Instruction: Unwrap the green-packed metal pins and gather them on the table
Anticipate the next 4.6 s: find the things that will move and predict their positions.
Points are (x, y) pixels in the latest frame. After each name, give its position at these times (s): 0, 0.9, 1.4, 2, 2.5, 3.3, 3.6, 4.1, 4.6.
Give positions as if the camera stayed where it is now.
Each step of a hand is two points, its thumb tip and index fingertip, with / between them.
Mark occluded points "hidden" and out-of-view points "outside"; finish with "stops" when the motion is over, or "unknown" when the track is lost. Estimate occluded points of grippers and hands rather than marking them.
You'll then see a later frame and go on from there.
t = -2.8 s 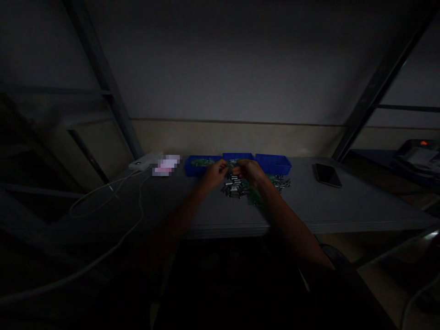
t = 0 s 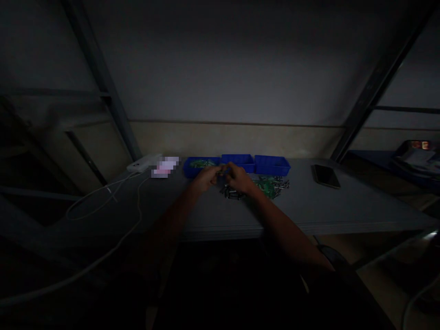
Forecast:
small green plastic bag: (223, 171) (223, 160) (224, 160) (225, 161) (226, 161) (225, 170) (221, 167) (234, 162) (226, 168)
left hand: (224, 166)/(221, 171) (227, 164)/(225, 163) (228, 165)/(227, 163) (229, 165)/(227, 164) (229, 166)/(228, 164) (222, 161)/(225, 166) (222, 163)/(221, 158) (231, 170)/(232, 166) (223, 158)/(225, 166)
right hand: (228, 177)/(223, 172) (228, 161)/(231, 165) (229, 165)/(233, 166) (229, 164)/(233, 166) (229, 165)/(234, 168) (234, 169)/(230, 169) (233, 163)/(232, 161) (236, 162)/(241, 158) (233, 169)/(227, 168)

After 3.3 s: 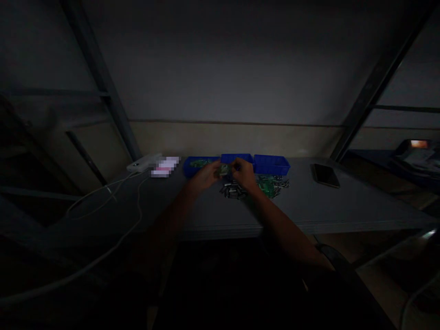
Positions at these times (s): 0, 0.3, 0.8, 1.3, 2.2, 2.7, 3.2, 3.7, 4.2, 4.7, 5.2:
small green plastic bag: (224, 170) (221, 167) (233, 162) (225, 168) (226, 164) (211, 152) (196, 157) (200, 163) hidden hidden hidden
small green plastic bag: hidden hidden hidden hidden hidden hidden hidden hidden (247, 180) (243, 171) (232, 170)
left hand: (221, 161)/(224, 165) (221, 163)/(221, 157) (230, 169)/(232, 166) (223, 158)/(225, 165) (222, 156)/(228, 170) (208, 154)/(207, 156) (194, 158)/(190, 155) (199, 162)/(198, 162) (205, 165)/(203, 163) (207, 160)/(206, 157) (230, 166)/(230, 167)
right hand: (233, 169)/(230, 168) (232, 162)/(232, 160) (236, 161)/(241, 157) (232, 169)/(226, 168) (233, 164)/(228, 162) (233, 167)/(225, 161) (227, 168)/(225, 169) (239, 163)/(238, 164) (246, 186)/(244, 178) (241, 172)/(237, 164) (235, 163)/(235, 162)

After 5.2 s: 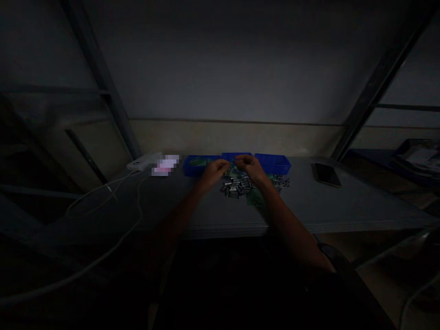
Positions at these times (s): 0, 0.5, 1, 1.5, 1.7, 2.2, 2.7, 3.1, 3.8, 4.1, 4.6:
small green plastic bag: (233, 169) (232, 163) (231, 165) (231, 165) (231, 165) (233, 164) (231, 164) (233, 162) (224, 164) (224, 161) (231, 164)
left hand: (230, 165)/(231, 166) (228, 164)/(227, 166) (227, 164)/(226, 167) (227, 162)/(227, 166) (227, 162)/(228, 166) (227, 163)/(227, 167) (225, 166)/(228, 163) (224, 166)/(228, 163) (222, 156)/(224, 166) (225, 161)/(223, 161) (225, 169)/(229, 167)
right hand: (235, 162)/(236, 160) (238, 161)/(239, 166) (234, 164)/(238, 169) (237, 164)/(238, 168) (237, 163)/(238, 166) (240, 165)/(239, 163) (237, 155)/(238, 162) (234, 160)/(238, 156) (233, 167)/(229, 166) (233, 168)/(229, 167) (232, 162)/(233, 167)

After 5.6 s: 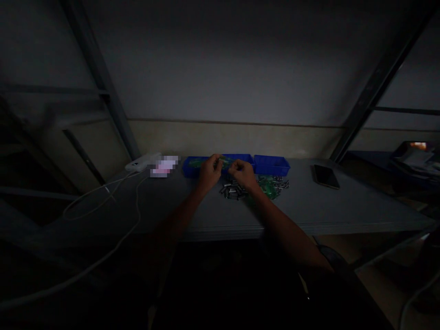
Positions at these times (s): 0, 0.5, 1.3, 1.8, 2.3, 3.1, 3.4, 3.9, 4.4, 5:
small green plastic bag: (225, 163) (232, 160) (196, 148) (198, 160) hidden hidden hidden hidden hidden hidden
small green plastic bag: (268, 187) (268, 187) (268, 187) (268, 187) (268, 187) (268, 187) (268, 187) (261, 182) (227, 157) (233, 161)
left hand: (222, 161)/(224, 158) (227, 169)/(230, 167) (197, 150)/(197, 150) (196, 160)/(196, 157) (196, 161)/(194, 156) (192, 163)/(190, 167) (195, 162)/(195, 159) (197, 163)/(196, 160) (216, 169)/(224, 166) (225, 158)/(229, 165)
right hand: (230, 169)/(233, 171) (233, 157)/(230, 165) (235, 169)/(227, 163) (231, 166)/(230, 161) (229, 168)/(229, 162) (225, 175)/(224, 170) (247, 167)/(246, 166) (260, 185)/(255, 177) (233, 156)/(229, 152) (237, 155)/(235, 152)

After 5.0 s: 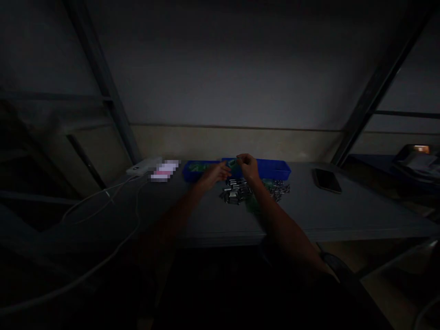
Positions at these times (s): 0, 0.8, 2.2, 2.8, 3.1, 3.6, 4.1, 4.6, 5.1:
small green plastic bag: (233, 166) (224, 155) (227, 158) (224, 155) (226, 156) (225, 158) (231, 163) (231, 161) (234, 168)
left hand: (226, 163)/(230, 169) (223, 162)/(223, 166) (224, 165)/(226, 167) (223, 160)/(222, 166) (223, 162)/(223, 167) (224, 164)/(224, 169) (226, 168)/(225, 174) (230, 167)/(231, 166) (228, 174)/(229, 173)
right hand: (238, 160)/(236, 157) (233, 160)/(232, 163) (234, 164)/(233, 168) (236, 161)/(235, 163) (234, 164)/(234, 167) (235, 166)/(231, 168) (229, 165)/(230, 169) (229, 165)/(229, 167) (233, 171)/(234, 173)

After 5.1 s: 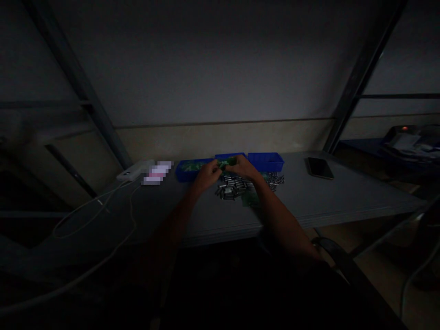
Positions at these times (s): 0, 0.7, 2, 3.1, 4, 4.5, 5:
small green plastic bag: (225, 164) (224, 166) (219, 163) (220, 157) (216, 164) (225, 158) (221, 158)
left hand: (222, 171)/(222, 170) (221, 169)/(220, 169) (223, 170)/(225, 167) (217, 163)/(217, 160) (213, 157)/(218, 166) (220, 165)/(221, 159) (212, 164)/(217, 160)
right hand: (226, 168)/(227, 170) (229, 166)/(227, 168) (222, 157)/(224, 155) (229, 149)/(222, 159) (225, 167)/(221, 166) (229, 149)/(228, 164) (228, 155)/(229, 161)

